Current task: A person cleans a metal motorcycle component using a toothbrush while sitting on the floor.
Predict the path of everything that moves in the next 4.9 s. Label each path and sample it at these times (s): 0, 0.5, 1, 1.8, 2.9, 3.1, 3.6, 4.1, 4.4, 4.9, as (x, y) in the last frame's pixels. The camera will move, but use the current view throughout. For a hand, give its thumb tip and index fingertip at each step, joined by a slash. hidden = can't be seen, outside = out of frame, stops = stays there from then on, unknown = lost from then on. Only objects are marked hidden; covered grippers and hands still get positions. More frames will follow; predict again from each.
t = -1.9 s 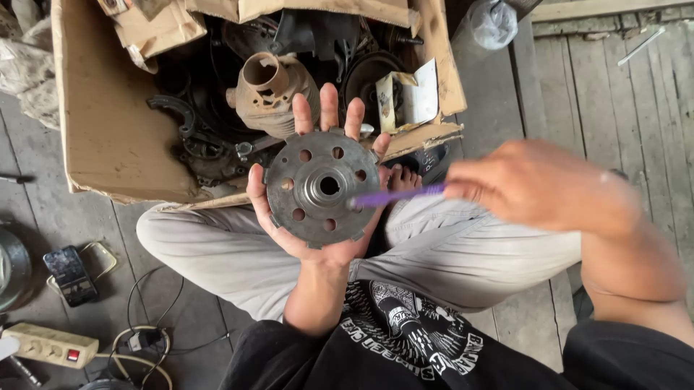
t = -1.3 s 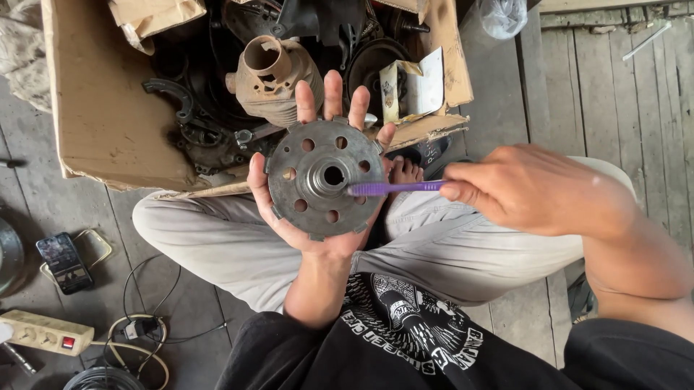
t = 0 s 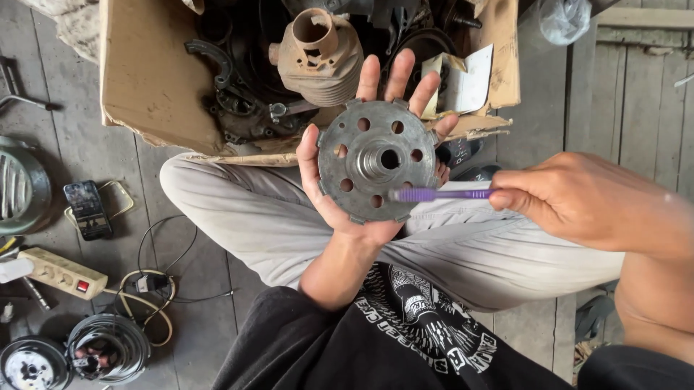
purple toothbrush: (466, 194) (491, 146) (467, 199) (485, 160) (490, 167) (465, 193) (491, 146) (468, 189) (522, 146) (502, 155)
right hand: (501, 203)/(512, 207) (525, 154)/(527, 164) (499, 206)/(504, 208) (516, 167)/(528, 183) (525, 173)/(522, 183) (493, 202)/(513, 211) (519, 155)/(524, 159) (495, 195)/(513, 204) (555, 156)/(546, 162) (534, 163)/(534, 167)

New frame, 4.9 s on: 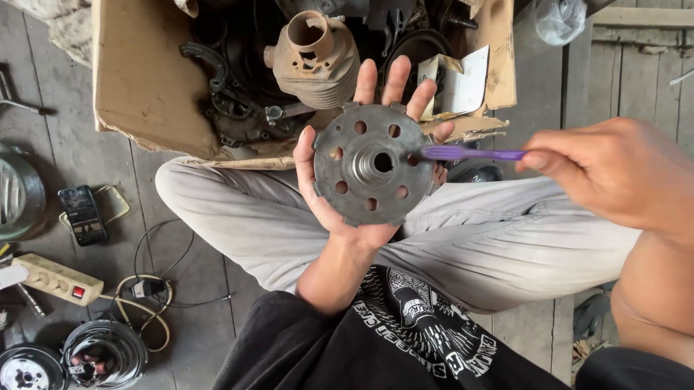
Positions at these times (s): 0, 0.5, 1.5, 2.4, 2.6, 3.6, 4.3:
round metal clutch plate with holes: (373, 165) (370, 164) (367, 163) (356, 168) (359, 168) (354, 170) (353, 173)
purple toothbrush: (497, 155) (490, 175) (482, 160) (497, 189) (488, 159) (492, 178) (492, 182)
left hand: (309, 128)/(372, 60) (305, 128)/(370, 59) (300, 137)/(365, 60) (289, 148)/(338, 89) (290, 144)/(340, 90) (288, 150)/(338, 89) (290, 157)/(342, 89)
right hand: (528, 163)/(528, 166) (518, 182)/(516, 181) (506, 165)/(523, 182) (517, 195)/(507, 194) (510, 170)/(520, 179) (518, 185)/(526, 189) (519, 187)/(521, 191)

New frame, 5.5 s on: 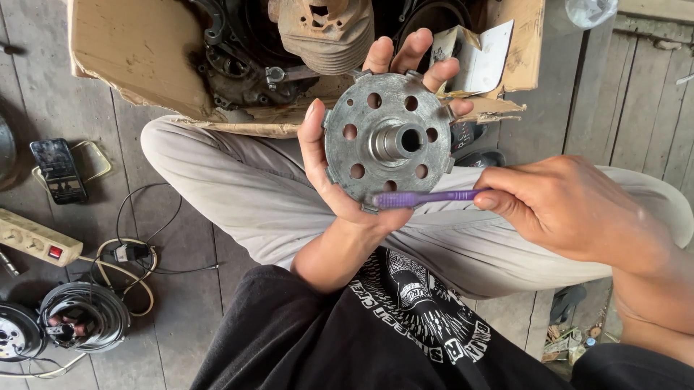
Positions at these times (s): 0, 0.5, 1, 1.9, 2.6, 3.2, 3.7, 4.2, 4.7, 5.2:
round metal clutch plate with holes: (388, 141) (393, 136) (392, 135) (389, 136) (397, 144) (424, 154) (429, 161) (419, 156) (400, 140) (431, 156)
purple toothbrush: (455, 195) (481, 167) (512, 110) (507, 148) (509, 156) (524, 151) (502, 175) (524, 151) (519, 152) (529, 127)
left hand: (317, 104)/(390, 39) (329, 92)/(399, 36) (330, 93)/(398, 33) (322, 93)/(394, 34) (340, 107)/(430, 42) (391, 116)/(484, 62) (399, 124)/(501, 73) (364, 117)/(468, 60) (335, 100)/(412, 40) (377, 115)/(474, 54)
right hand: (481, 200)/(489, 198) (519, 177)/(519, 181) (539, 120)/(548, 142) (530, 157)/(542, 175) (531, 167)/(530, 163) (541, 153)/(540, 142) (524, 182)/(512, 167) (547, 156)/(537, 147) (540, 162)/(534, 154) (550, 133)/(555, 141)

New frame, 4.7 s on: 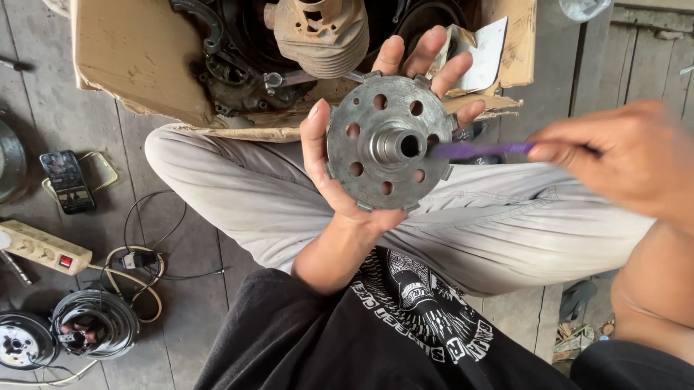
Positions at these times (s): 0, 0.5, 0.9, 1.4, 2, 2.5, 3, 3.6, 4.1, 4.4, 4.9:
round metal clutch plate with holes: (389, 142) (420, 156) (426, 159) (397, 146) (381, 140) (397, 148) (396, 150) (392, 140) (399, 138) (397, 137) (403, 141)
purple toothbrush: (513, 148) (522, 123) (529, 115) (512, 140) (511, 134) (512, 165) (508, 146) (504, 132) (495, 164) (508, 150) (491, 174)
left hand: (323, 105)/(396, 42) (364, 118)/(458, 53) (387, 123)/(480, 45) (340, 101)/(430, 30) (315, 100)/(391, 18) (335, 98)/(412, 33) (334, 100)/(408, 39) (324, 95)/(397, 21) (335, 89)/(414, 27) (332, 90)/(406, 25) (340, 95)/(416, 28)
right hand: (535, 158)/(529, 150) (543, 128)/(549, 136) (557, 121)/(557, 136) (542, 150)/(549, 165) (539, 140)/(538, 151) (552, 171)/(559, 181) (559, 147)/(589, 173) (552, 140)/(562, 146) (521, 176)/(520, 182) (533, 161)/(542, 168) (533, 172)/(538, 178)

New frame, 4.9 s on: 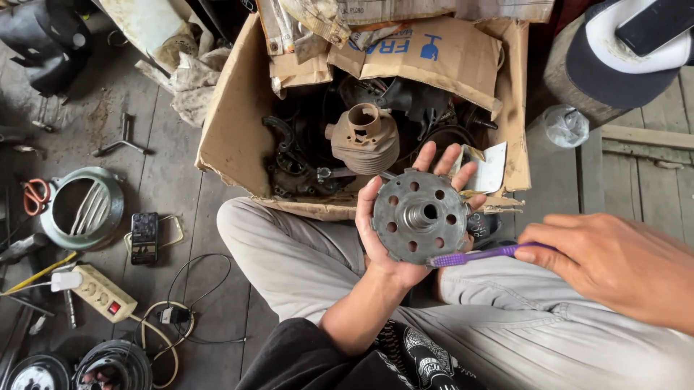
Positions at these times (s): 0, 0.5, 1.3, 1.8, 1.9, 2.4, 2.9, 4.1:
purple toothbrush: (494, 252) (499, 278) (542, 257) (501, 228) (501, 226) (498, 219) (486, 238) (494, 248)
left hand: (376, 181)/(430, 144) (372, 184)/(425, 148) (362, 181)/(413, 143) (367, 179)/(421, 143) (369, 178)/(422, 144) (370, 181)/(424, 147) (372, 183)/(427, 150) (367, 191)/(421, 149)
right hand: (528, 253)/(535, 260) (521, 267)/(535, 282) (568, 266)/(556, 252) (527, 238)/(514, 240) (526, 238)/(522, 242) (522, 230)/(524, 243) (506, 244)/(517, 258) (510, 254)/(525, 273)

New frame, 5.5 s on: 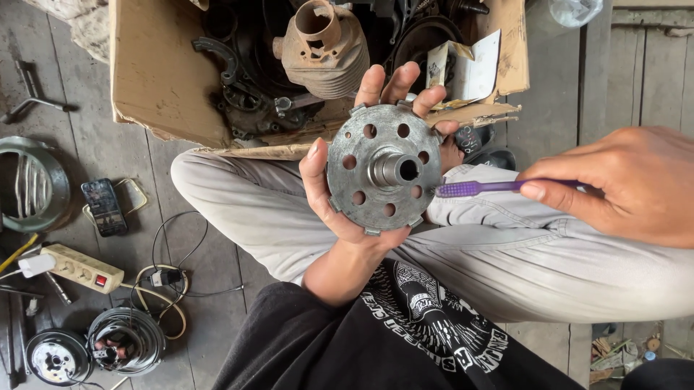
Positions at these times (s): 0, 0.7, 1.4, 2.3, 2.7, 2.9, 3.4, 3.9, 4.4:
round metal clutch plate with holes: (384, 169) (383, 167) (385, 165) (385, 161) (387, 161) (386, 161) (390, 162) (394, 161) (399, 159)
purple toothbrush: (512, 185) (514, 188) (508, 158) (488, 178) (498, 143) (479, 194) (502, 145) (493, 189) (508, 155)
left hand: (319, 144)/(379, 68) (319, 141)/(380, 67) (320, 136)/(374, 74) (320, 127)/(377, 67) (321, 127)/(380, 69) (320, 128)/(376, 69) (326, 128)/(386, 69) (329, 124)/(389, 70) (338, 118)/(404, 67)
right hand: (538, 191)/(530, 193) (537, 193)/(535, 193) (538, 165)/(535, 165) (516, 178)/(507, 183) (515, 153)/(521, 171) (506, 199)/(494, 199) (524, 153)/(528, 166) (513, 197)/(503, 201) (524, 159)/(533, 173)

